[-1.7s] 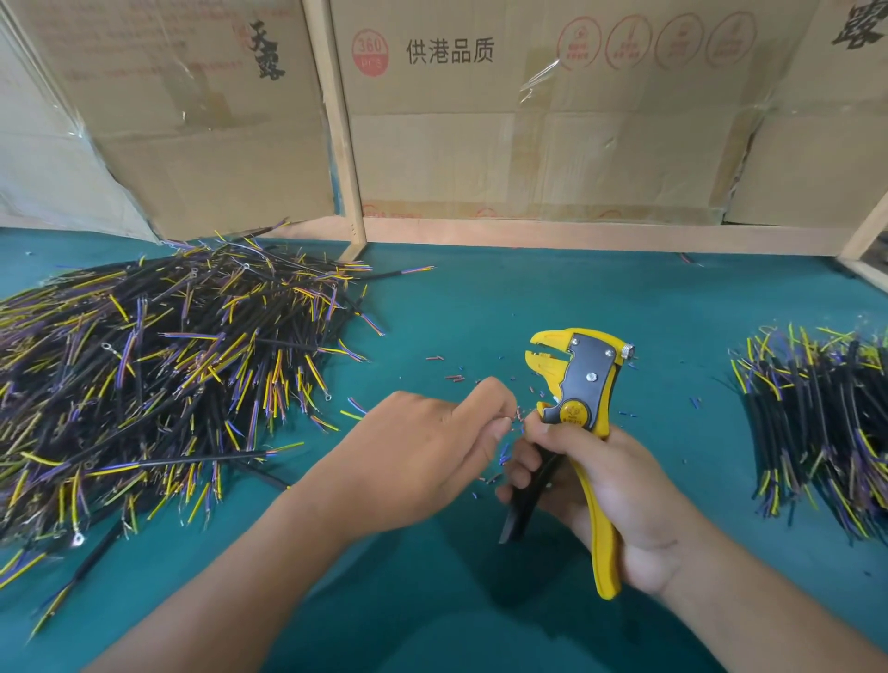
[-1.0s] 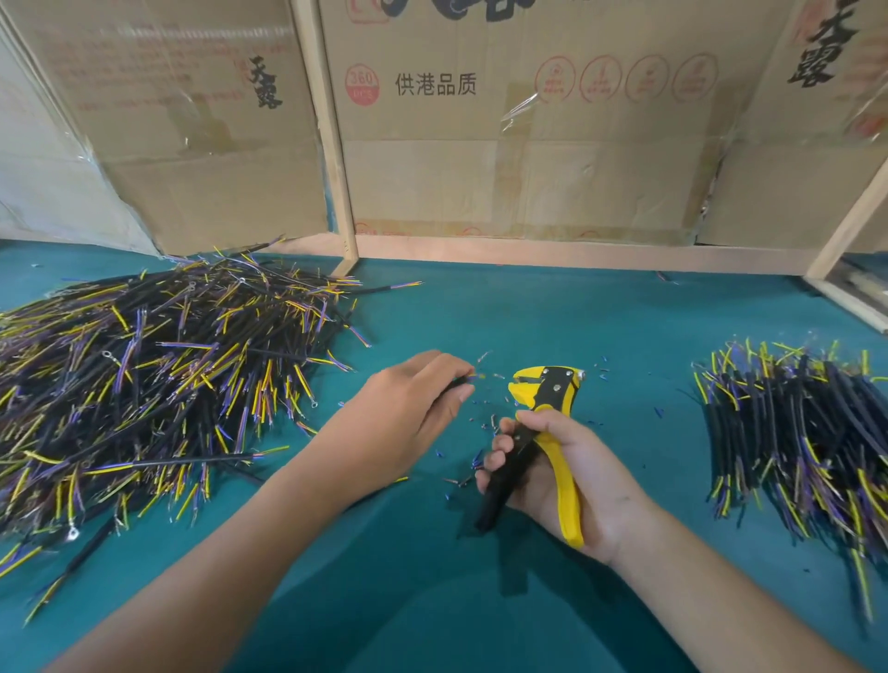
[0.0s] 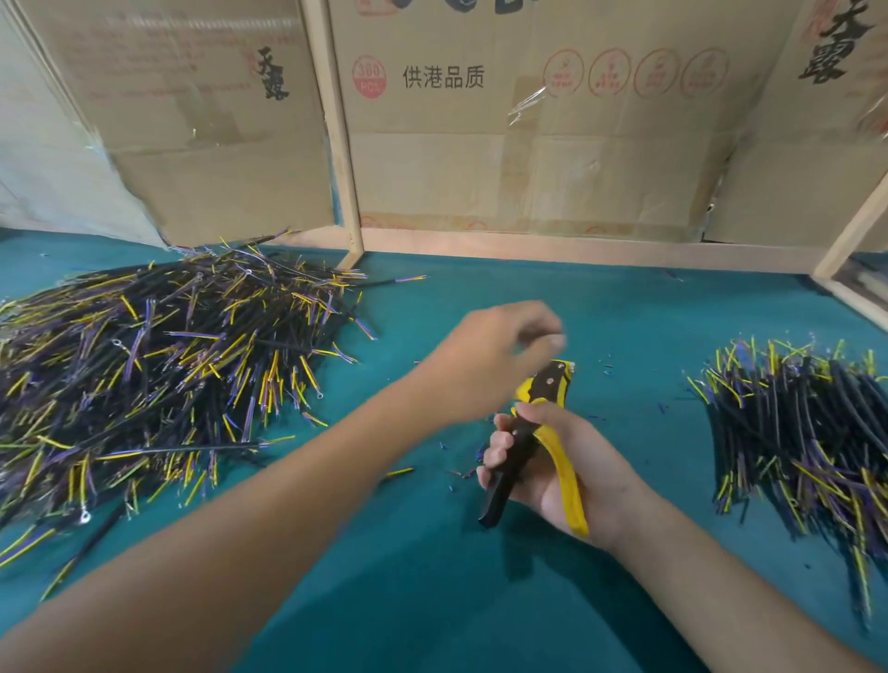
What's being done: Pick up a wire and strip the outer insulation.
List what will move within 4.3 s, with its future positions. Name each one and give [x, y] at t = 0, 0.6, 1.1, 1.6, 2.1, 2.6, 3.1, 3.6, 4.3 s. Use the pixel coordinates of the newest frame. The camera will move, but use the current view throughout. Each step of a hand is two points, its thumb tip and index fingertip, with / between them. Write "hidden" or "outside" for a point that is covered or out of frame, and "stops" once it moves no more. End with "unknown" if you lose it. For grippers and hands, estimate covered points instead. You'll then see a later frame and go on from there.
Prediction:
short black wire with colored ends: [387, 477] [343, 480] [408, 438] [422, 456] [402, 397] [394, 425] [405, 434] [397, 437] [402, 404]
left hand: [554, 341]/[553, 346] [392, 435]/[370, 449] [389, 429]/[408, 414] [421, 446]/[411, 441] [404, 404]/[421, 373] [415, 379]/[429, 382] [428, 388]/[416, 377] [418, 383]/[406, 371] [400, 350]/[399, 321]

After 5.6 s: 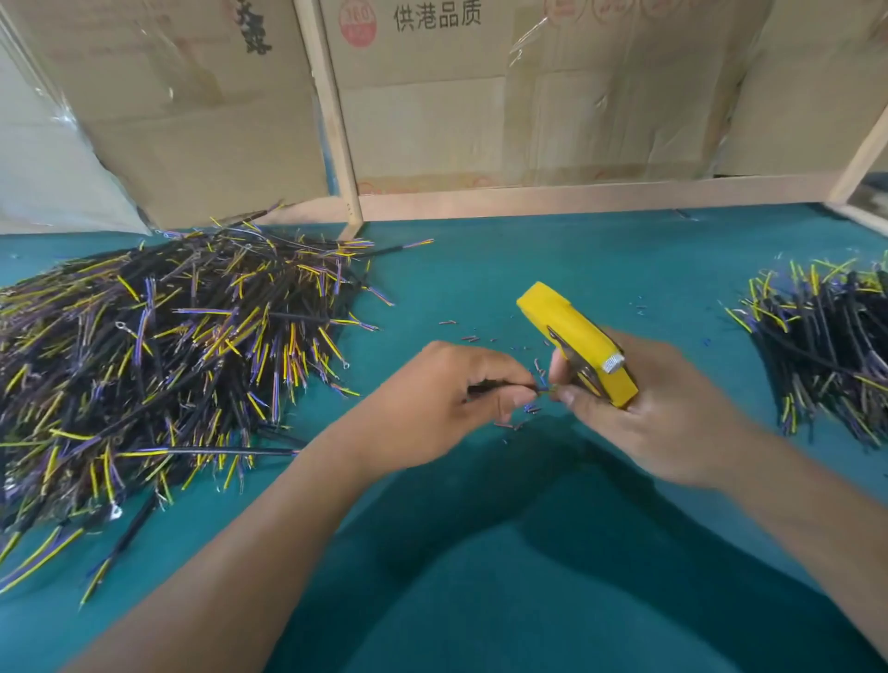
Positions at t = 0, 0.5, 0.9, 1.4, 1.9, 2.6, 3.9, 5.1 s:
yellow and black wire stripper: [590, 354] [641, 317] [638, 319] [638, 320] [636, 319] [633, 326] [618, 356] [616, 333]
short black wire with colored ends: [488, 387] [499, 343] [497, 335] [498, 335] [513, 342] [503, 366] [547, 386] [456, 328]
left hand: [523, 391]/[523, 402] [497, 341]/[508, 330] [491, 340]/[497, 330] [496, 343]/[498, 334] [504, 349]/[512, 344] [510, 374]/[514, 377] [544, 389]/[542, 386] [482, 333]/[481, 326]
right hand: [559, 387]/[560, 380] [594, 335]/[583, 326] [590, 338]/[580, 330] [588, 337]/[577, 331] [588, 337]/[576, 333] [583, 340]/[574, 336] [569, 374]/[551, 375] [570, 356]/[553, 361]

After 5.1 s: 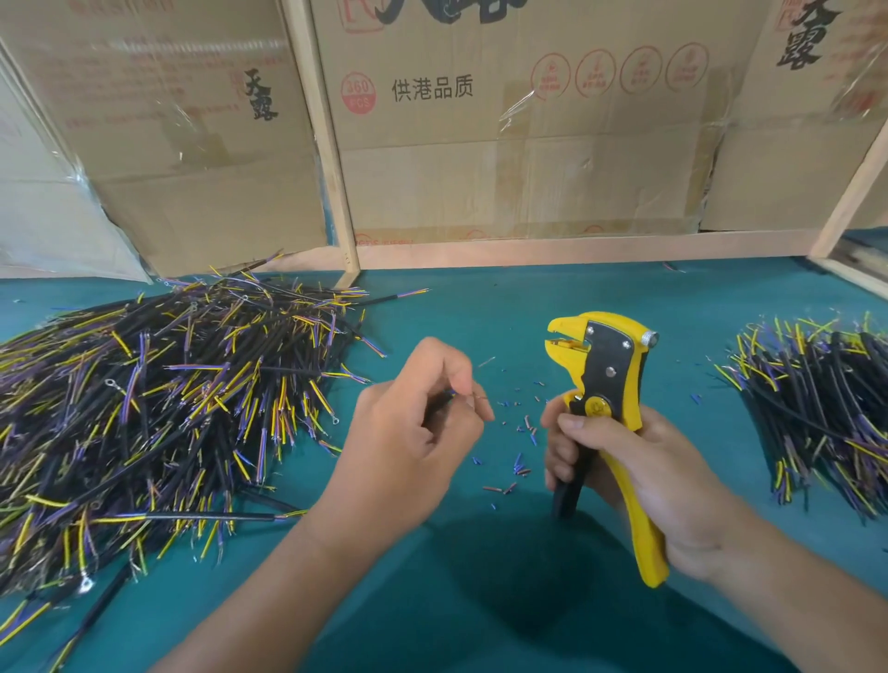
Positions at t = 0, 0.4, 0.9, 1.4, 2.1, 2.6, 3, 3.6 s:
yellow and black wire stripper: [601, 404] [563, 407] [572, 419] [570, 419] [563, 437] [561, 444] [557, 449] [555, 449]
short black wire with colored ends: [441, 400] [438, 385] [443, 389] [443, 390] [469, 389] stops
left hand: [468, 404]/[465, 399] [451, 386]/[453, 383] [465, 411]/[460, 383] [472, 388]/[461, 387] [453, 363]/[464, 401] [458, 378]/[469, 393] [461, 369]/[467, 388] [458, 366]/[465, 384]
right hand: [556, 427]/[540, 430] [561, 463]/[522, 436] [553, 469]/[523, 467] [551, 465]/[522, 467] [537, 492]/[515, 488] [542, 497]/[513, 490] [532, 509]/[508, 499] [531, 509]/[499, 498]

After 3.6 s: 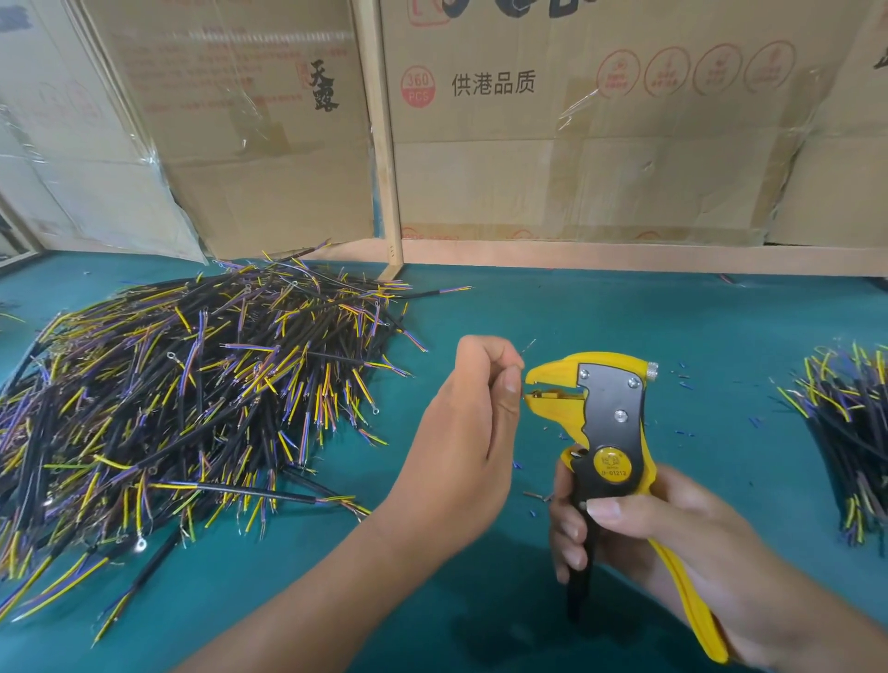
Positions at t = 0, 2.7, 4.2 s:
yellow and black wire stripper: [612, 461] [623, 467] [630, 420]
short black wire with colored ends: [524, 391] [512, 393] [499, 399]
left hand: [513, 367]/[519, 385] [518, 432]/[522, 391] [521, 402]/[533, 384]
right hand: [585, 522]/[548, 506] [512, 405]/[477, 434] [607, 413]/[549, 440]

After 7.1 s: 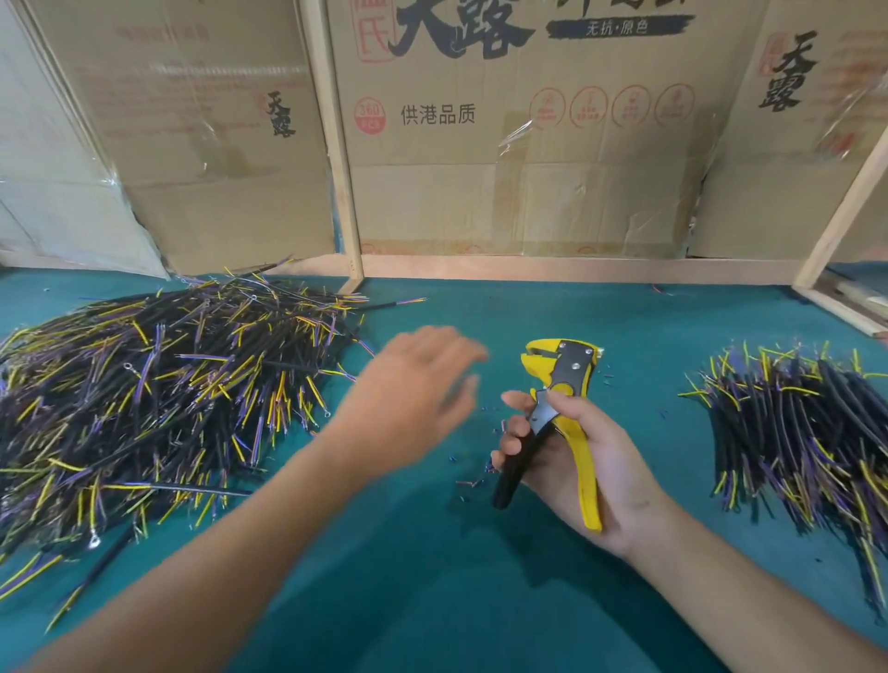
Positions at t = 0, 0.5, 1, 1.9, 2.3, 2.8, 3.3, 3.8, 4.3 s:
yellow and black wire stripper: [561, 400] [560, 399] [549, 404] [567, 391] [508, 384] [503, 401] [496, 400] stops
short black wire with colored ends: [201, 490] [201, 490] [209, 492] [331, 471] [346, 447] [346, 441] [321, 434] [339, 373] [349, 350]
left hand: [462, 379]/[469, 360] [300, 380]/[306, 366] [259, 491]/[258, 463] [379, 410]/[362, 422] [375, 378]/[383, 388] [391, 379]/[391, 367] [373, 348]/[404, 367] [365, 341]/[390, 341] [372, 350]/[376, 341]
right hand: [537, 395]/[499, 407] [536, 399]/[494, 408] [527, 404]/[485, 416] [535, 398]/[502, 397] [474, 392]/[453, 389] [471, 408]/[446, 409] [465, 408]/[438, 411] stops

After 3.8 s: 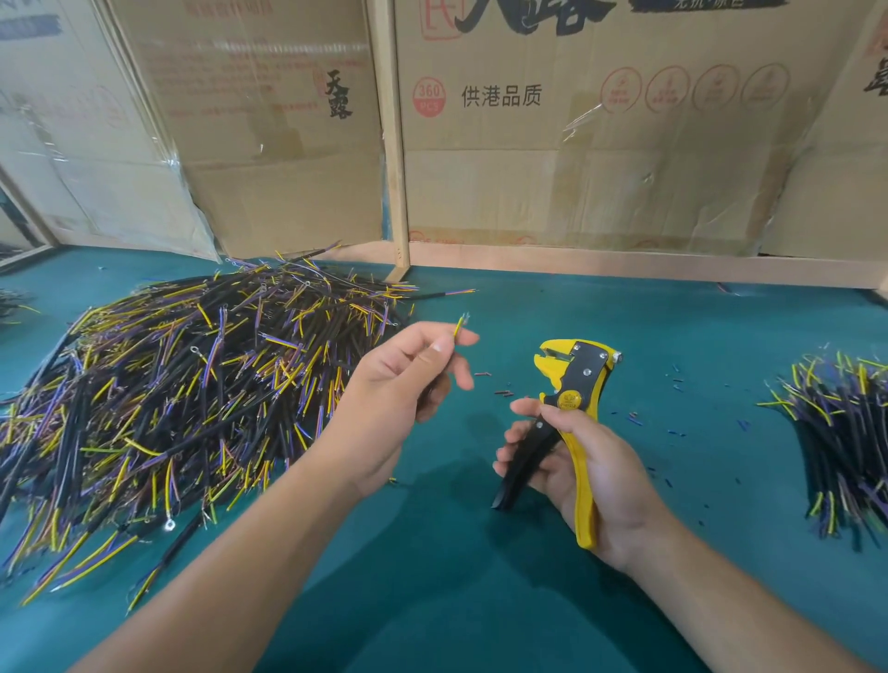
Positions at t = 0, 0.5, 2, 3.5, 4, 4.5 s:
yellow and black wire stripper: [569, 402] [567, 402] [552, 425] [553, 436] [571, 414] [577, 402]
short black wire with colored ends: [441, 372] [448, 343] [439, 381] [442, 392] [449, 391] [448, 381]
left hand: [446, 336]/[472, 337] [451, 345]/[458, 336] [464, 392]/[459, 383] [474, 398]/[460, 386] [468, 394]/[458, 380] [467, 393]/[467, 387]
right hand: [539, 411]/[504, 410] [539, 413]/[503, 414] [524, 448]/[486, 455] [518, 453]/[484, 481] [534, 419]/[518, 463] [551, 415]/[503, 428]

